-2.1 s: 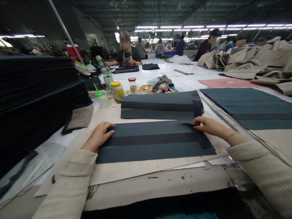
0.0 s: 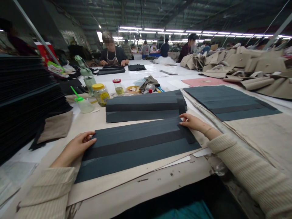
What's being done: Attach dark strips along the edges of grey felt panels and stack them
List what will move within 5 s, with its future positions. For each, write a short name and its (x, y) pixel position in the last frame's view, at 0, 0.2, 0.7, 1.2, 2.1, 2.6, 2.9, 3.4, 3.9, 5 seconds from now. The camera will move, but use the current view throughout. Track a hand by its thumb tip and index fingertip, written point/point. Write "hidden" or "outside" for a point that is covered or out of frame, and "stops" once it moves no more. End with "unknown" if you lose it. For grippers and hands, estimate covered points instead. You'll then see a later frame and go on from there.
grey felt panel with dark strips: (139, 145) (141, 143) (145, 143) (146, 142) (139, 144) (142, 143) (143, 142) (139, 143) (142, 143) (142, 143)
grey felt panel with black underside: (145, 106) (145, 106) (145, 106) (145, 106) (145, 106) (145, 106) (145, 106) (145, 106) (150, 103) (155, 108)
long dark fabric strip: (144, 107) (144, 107) (144, 107) (144, 107) (144, 107) (144, 107) (144, 107) (144, 107) (149, 105) (152, 110)
short dark fabric strip: (181, 103) (181, 103) (181, 103) (181, 103) (181, 103) (181, 103) (181, 103) (181, 103) (183, 105) (231, 106)
left hand: (96, 139)/(94, 135) (96, 139)/(94, 136) (96, 140)/(92, 137) (96, 137)/(91, 138) (97, 136)/(94, 134) (97, 137)/(97, 137) (97, 138)/(96, 137) (96, 135)/(95, 135) (130, 111)/(131, 104) (81, 104)/(78, 102)
right hand: (180, 123)/(179, 118) (181, 124)/(179, 120) (180, 124)/(179, 120) (178, 123)/(182, 123) (177, 123)/(179, 121) (180, 122)/(179, 123) (180, 122)/(179, 123) (184, 115)/(182, 114) (180, 102)/(179, 96) (214, 85)/(209, 79)

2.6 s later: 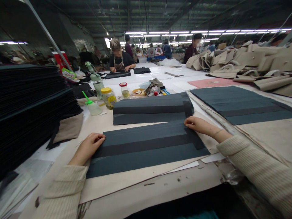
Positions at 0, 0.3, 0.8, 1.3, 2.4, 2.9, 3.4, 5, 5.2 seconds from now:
grey felt panel with black underside: (152, 109) (152, 109) (152, 109) (156, 105) (163, 113) (152, 150) (153, 149) (149, 148) (149, 148)
long dark fabric strip: (151, 109) (151, 109) (151, 109) (155, 107) (159, 115) (151, 149) (151, 149) (93, 175) (93, 175)
short dark fabric strip: (188, 107) (188, 107) (188, 107) (190, 108) (231, 111) (201, 144) (199, 144) hidden hidden
left hand: (105, 139)/(105, 138) (105, 139)/(104, 139) (104, 136)/(104, 136) (136, 113)/(137, 107) (92, 108)/(89, 106) (104, 141)/(103, 137) (101, 144)/(100, 137) (99, 144)/(107, 139) (99, 151)/(105, 142)
right hand: (187, 125)/(186, 126) (187, 125)/(186, 126) (190, 118)/(188, 117) (186, 105)/(185, 99) (223, 89)/(218, 83) (190, 130)/(188, 124) (191, 131)/(189, 124) (74, 170)/(78, 169) (93, 164)/(95, 163)

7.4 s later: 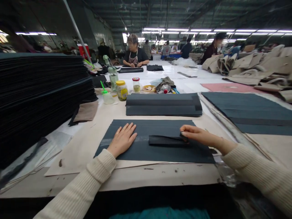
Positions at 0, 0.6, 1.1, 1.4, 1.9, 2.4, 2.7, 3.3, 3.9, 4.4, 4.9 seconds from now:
long dark fabric strip: (165, 141) (242, 141) (238, 138) (238, 138) (238, 138) (238, 138) (239, 138) (239, 137) (235, 135) (236, 134) (230, 125)
short dark fabric strip: (200, 140) (200, 140) (200, 140) (200, 140) (200, 140) (199, 137) (201, 138) (199, 136) (200, 136) (198, 131) (196, 124)
left hand: (136, 134)/(136, 126) (135, 134)/(135, 126) (141, 128)/(140, 123) (193, 146)/(195, 149) (202, 153)/(201, 154) (199, 154)/(202, 156) (200, 154)/(203, 156) (198, 155)/(209, 160) stops
right hand: (183, 134)/(183, 135) outside (285, 121)/(277, 120) (209, 155)/(211, 153) (211, 156)/(208, 158) (209, 143)/(209, 148) (210, 145)/(209, 145) (210, 141)/(207, 143) (207, 147)/(204, 137) (202, 135)/(201, 135) (199, 126)/(201, 129)

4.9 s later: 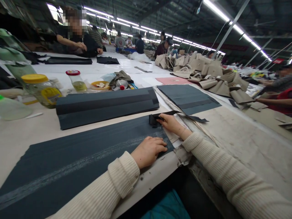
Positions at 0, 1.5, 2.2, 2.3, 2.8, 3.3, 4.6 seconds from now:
long dark fabric strip: (179, 113) (182, 114) (180, 112) (180, 110) (120, 148) (117, 157) (108, 157)
short dark fabric strip: (154, 120) (161, 134) stops
left hand: (160, 151)/(169, 152) (150, 135)/(155, 127) (147, 130)/(149, 120) (142, 124)/(143, 116) (90, 129)/(96, 126) (102, 149)/(101, 137) (6, 210)/(23, 195)
right hand: (158, 121)/(160, 122) (168, 146)/(163, 141) (168, 122)/(161, 118) (163, 118)/(158, 111) (155, 153)/(150, 135) (161, 150)/(156, 139) (159, 153)/(155, 141)

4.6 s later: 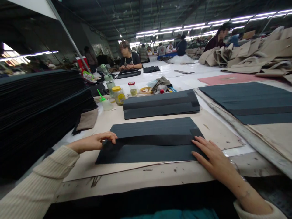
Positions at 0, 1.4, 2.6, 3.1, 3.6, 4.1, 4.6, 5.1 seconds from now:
left hand: (111, 148)/(114, 145) (102, 143)/(103, 135) (124, 147)/(121, 136) unknown
right hand: (194, 155)/(192, 142) (194, 156)/(192, 142) (192, 153)/(191, 136) (197, 146)/(194, 133) (201, 129)/(198, 123) (193, 126)/(191, 127) (195, 123)/(193, 124) (214, 149)/(210, 145)

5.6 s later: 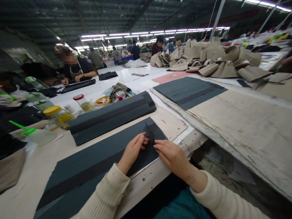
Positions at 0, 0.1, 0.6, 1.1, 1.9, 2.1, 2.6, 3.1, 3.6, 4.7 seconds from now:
grey felt panel with black underside: (107, 165) (107, 165) (107, 164) (108, 161) (110, 162) (110, 162) (111, 160) (110, 160) stops
left hand: (143, 136)/(147, 134) (141, 135)/(143, 132) (143, 139)/(142, 131) (144, 138)/(142, 134) (133, 139)/(129, 128) (134, 137)/(130, 127) (138, 138)/(134, 128) (140, 138)/(137, 130) (141, 141)/(138, 131) (149, 150)/(149, 143)
right hand: (160, 151)/(153, 148) (155, 155)/(148, 152) (151, 162)/(148, 155) (156, 154)/(153, 146) (151, 162)/(147, 156) (151, 163)/(146, 155) (152, 160)/(148, 149) (151, 160)/(147, 151) (151, 161)/(147, 152) (153, 144)/(146, 139)

